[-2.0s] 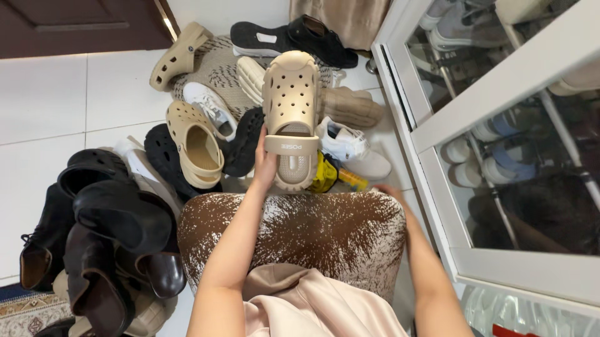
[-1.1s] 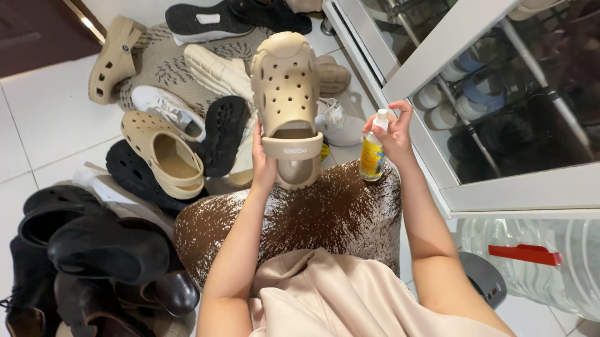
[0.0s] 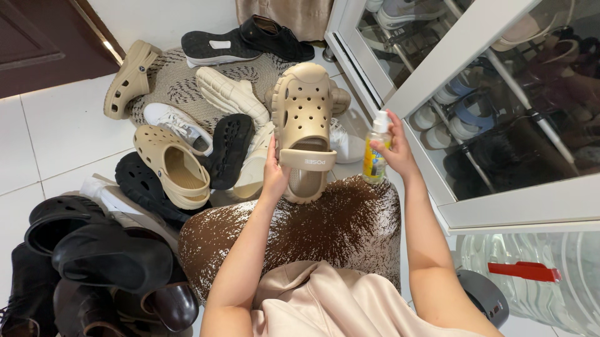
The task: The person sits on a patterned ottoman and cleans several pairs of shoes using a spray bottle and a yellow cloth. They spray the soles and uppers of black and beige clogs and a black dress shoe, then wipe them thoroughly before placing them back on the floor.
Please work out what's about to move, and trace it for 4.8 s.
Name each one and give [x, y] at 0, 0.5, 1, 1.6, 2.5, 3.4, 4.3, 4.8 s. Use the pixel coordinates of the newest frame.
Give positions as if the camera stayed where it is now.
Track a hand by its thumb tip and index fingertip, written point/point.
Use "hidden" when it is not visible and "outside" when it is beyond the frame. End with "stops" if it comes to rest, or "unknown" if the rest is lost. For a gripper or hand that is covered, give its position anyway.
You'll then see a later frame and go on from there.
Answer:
tan chunky clog with POSEE strap: [304, 131] [311, 133] [293, 131] [276, 128] [261, 136] [237, 124] [222, 133] [222, 127]
small yellow spray bottle: [377, 150] [360, 108] [322, 92] [316, 115] [298, 139] [298, 116] [274, 143] [286, 136]
left hand: [296, 154]/[275, 133] [298, 158]/[278, 134] [280, 149]/[275, 133] [263, 151]/[267, 144] [260, 147]/[245, 145] [241, 142]/[265, 129] [234, 144]/[253, 135] [237, 145]/[256, 134]
right hand: [373, 142]/[392, 111] [351, 113]/[355, 76] [315, 94]/[311, 60] [308, 117]/[301, 88] [293, 142]/[284, 122] [280, 94]/[284, 71] [257, 139]/[251, 119] [261, 118]/[259, 100]

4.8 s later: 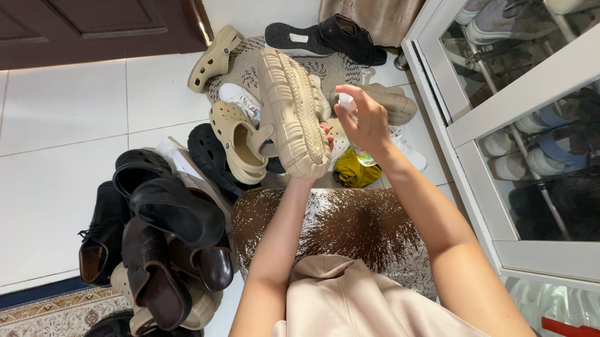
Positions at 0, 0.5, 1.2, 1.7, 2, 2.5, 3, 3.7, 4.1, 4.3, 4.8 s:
tan chunky clog with POSEE strap: [292, 112] [292, 113] [290, 110] [293, 111] [299, 112] [300, 114] [329, 99] [333, 110] [324, 113] [324, 114] [320, 108]
small yellow spray bottle: [355, 131] [357, 136] [353, 141] [335, 128] [341, 122] [346, 131] [394, 122] [379, 140] [401, 146] [447, 130] [439, 138]
left hand: [301, 132]/[320, 126] [302, 130]/[320, 125] [299, 132]/[294, 133] [313, 138]/[292, 137] [316, 138]/[294, 136] [314, 140]/[294, 138] [329, 147]/[304, 126] [327, 149]/[304, 125] [319, 139]/[301, 128] [316, 138]/[305, 132] [315, 133]/[304, 126]
right hand: [336, 109]/[340, 91] [338, 111]/[344, 93] [341, 132]/[342, 116] [327, 129]/[324, 115] [336, 118]/[335, 105] [338, 131]/[335, 114] [343, 104]/[338, 92] [361, 122]/[363, 106] [399, 121]/[407, 109] [446, 119]/[469, 109] [366, 167]/[357, 161]

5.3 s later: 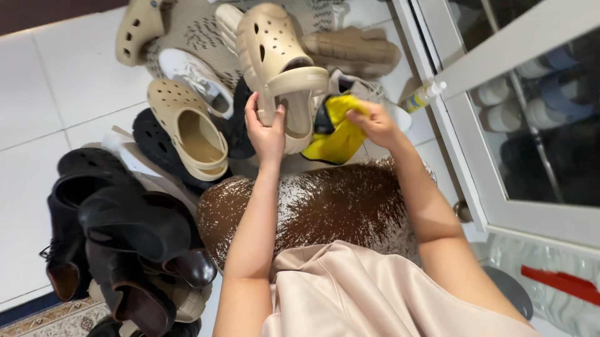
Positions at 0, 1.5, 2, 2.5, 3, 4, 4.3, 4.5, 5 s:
tan chunky clog with POSEE strap: [279, 75] [302, 80] [338, 87] [329, 115] [335, 105] [319, 108] [322, 84] [322, 89] [283, 76]
yellow and gray cloth: [337, 129] [308, 125] [388, 93] [335, 58] [332, 40] [324, 53] [353, 17] [368, 62] [341, 144]
left hand: [281, 108]/[258, 96] [285, 134]/[275, 108] [315, 138]/[305, 105] [316, 143]/[305, 118] [317, 147]/[308, 127] [312, 133]/[298, 104] [309, 135]/[287, 101] [308, 132]/[284, 100] [289, 118]/[261, 96]
right hand: [353, 116]/[342, 112] [299, 138]/[300, 119] [393, 81]/[394, 65] [330, 78]/[335, 42] [352, 4]/outside [325, 68]/[326, 35] outside [378, 58]/[366, 42] [337, 163]/[336, 152]

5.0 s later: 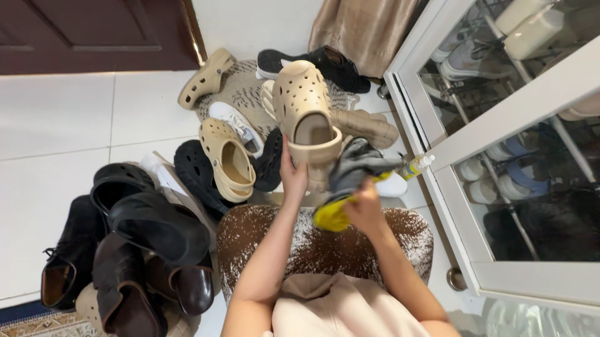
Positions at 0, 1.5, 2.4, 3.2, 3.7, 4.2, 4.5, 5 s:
tan chunky clog with POSEE strap: [307, 120] [318, 126] [280, 139] [265, 160] [283, 137] [263, 129] [288, 138] [258, 132]
yellow and gray cloth: [352, 180] [351, 160] [329, 118] [251, 101] [323, 142] [296, 167] [337, 138] [292, 209]
left hand: [307, 154]/[286, 134] [318, 164]/[338, 164] [283, 156]/[312, 151] [261, 163]/[297, 158] [268, 163]/[312, 175] [254, 153]/[288, 144] [287, 157]/[318, 158] [279, 159]/[306, 157]
right hand: [346, 197]/[345, 188] [369, 120]/[364, 109] [321, 125]/[325, 111] [251, 108]/[258, 73] [334, 125]/[328, 119] [295, 193]/[300, 176] [329, 110]/[323, 99] [294, 232]/[296, 216]

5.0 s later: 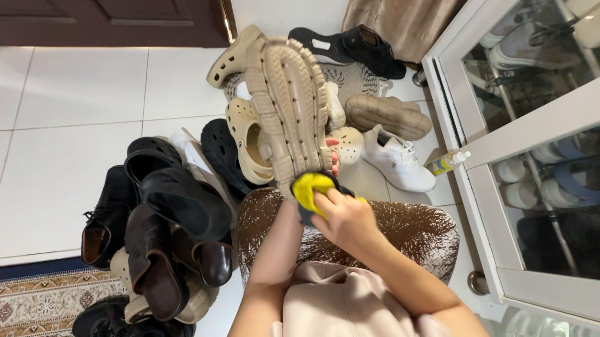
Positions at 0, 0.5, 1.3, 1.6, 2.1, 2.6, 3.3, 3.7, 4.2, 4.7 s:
tan chunky clog with POSEE strap: [289, 114] [328, 111] [350, 129] [286, 88] [205, 152] stops
yellow and gray cloth: [316, 194] [362, 130] [368, 100] [383, 163] [301, 139] [301, 151] [302, 146] [345, 117] [370, 168] [437, 91]
beige Crocs clog: [232, 58] [232, 58] [232, 58] [232, 58] [232, 58] [232, 58] [227, 38] [278, 53] [358, 122] [358, 138]
left hand: [307, 143]/[334, 144] [318, 140]/[320, 137] [330, 147]/[333, 121] [269, 131]/[258, 104] [193, 147]/[169, 125] [221, 86]/[206, 76] [229, 50]/[209, 41] [260, 20]/[243, 14] [358, 120]/[323, 84] [341, 144]/[338, 134]
right hand: [316, 216]/[319, 201] [360, 141]/[347, 138] [371, 123]/[367, 130] [390, 148]/[385, 142] [309, 116]/[304, 109] [262, 157]/[260, 141] [266, 152]/[264, 142] [387, 95]/[382, 89] [373, 119]/[388, 106] [447, 63]/[441, 56]

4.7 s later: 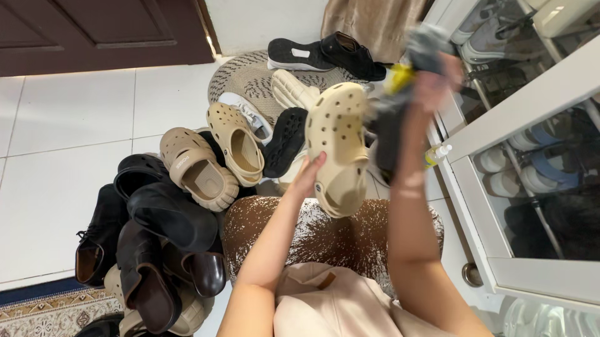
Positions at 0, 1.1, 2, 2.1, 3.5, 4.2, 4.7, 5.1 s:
yellow and gray cloth: [403, 98] [287, 144] [324, 95] [309, 125] [393, 118] [361, 151] [341, 171] [333, 193]
beige Crocs clog: [337, 148] [325, 134] [311, 134] [291, 126] [318, 146] [327, 120] [317, 121] [335, 139]
left hand: [322, 155]/[320, 144] [311, 146]/[305, 132] [312, 144]/[293, 127] [293, 140]/[278, 130] [298, 148]/[295, 135] [331, 170]/[305, 124] [310, 158]/[284, 113] [313, 155]/[332, 140]
right hand: [408, 71]/[404, 64] [305, 159]/[301, 150] [332, 75]/[322, 68] [307, 135]/[306, 116] [413, 117]/[411, 109] [316, 138]/[328, 114] [342, 180]/[336, 180] [310, 215]/[310, 199]

